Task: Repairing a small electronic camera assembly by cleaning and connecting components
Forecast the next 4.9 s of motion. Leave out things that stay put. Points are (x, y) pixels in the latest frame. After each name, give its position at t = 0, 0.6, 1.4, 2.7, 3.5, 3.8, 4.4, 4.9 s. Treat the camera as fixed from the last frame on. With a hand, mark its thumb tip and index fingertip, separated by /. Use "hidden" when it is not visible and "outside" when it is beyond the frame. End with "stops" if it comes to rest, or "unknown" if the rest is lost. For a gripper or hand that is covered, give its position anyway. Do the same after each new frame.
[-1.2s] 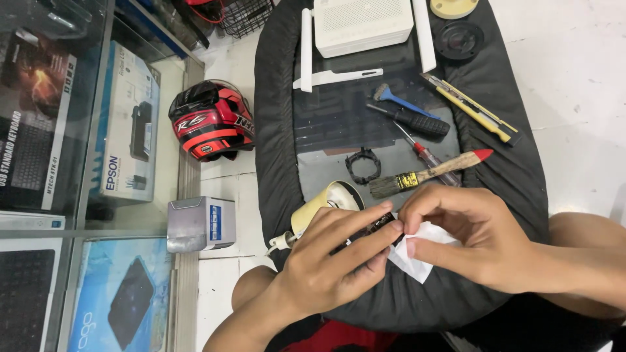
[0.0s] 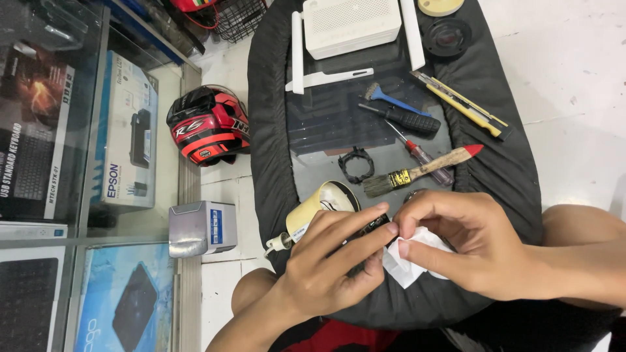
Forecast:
white tissue: (413, 256) (421, 250) (409, 255) (422, 240) (420, 251) (419, 251) (423, 249) (420, 257)
right hand: (401, 249)/(403, 241) (410, 234)/(417, 228) (397, 243)/(406, 237) (407, 229)/(420, 221) (393, 247)/(411, 237) (394, 251)/(410, 238) (408, 235)/(423, 228) (401, 255)/(416, 245)

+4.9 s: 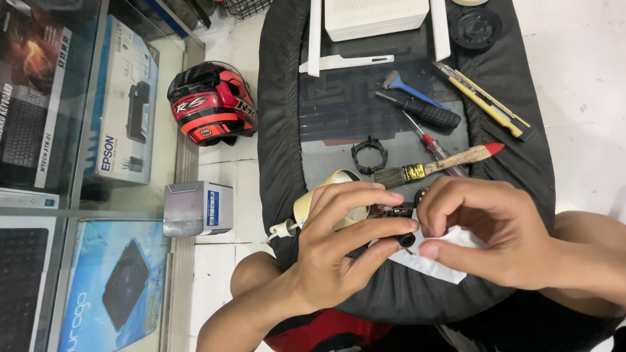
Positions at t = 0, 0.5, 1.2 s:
right hand: (419, 250)/(436, 241) (414, 243)/(430, 234) (411, 244)/(423, 231)

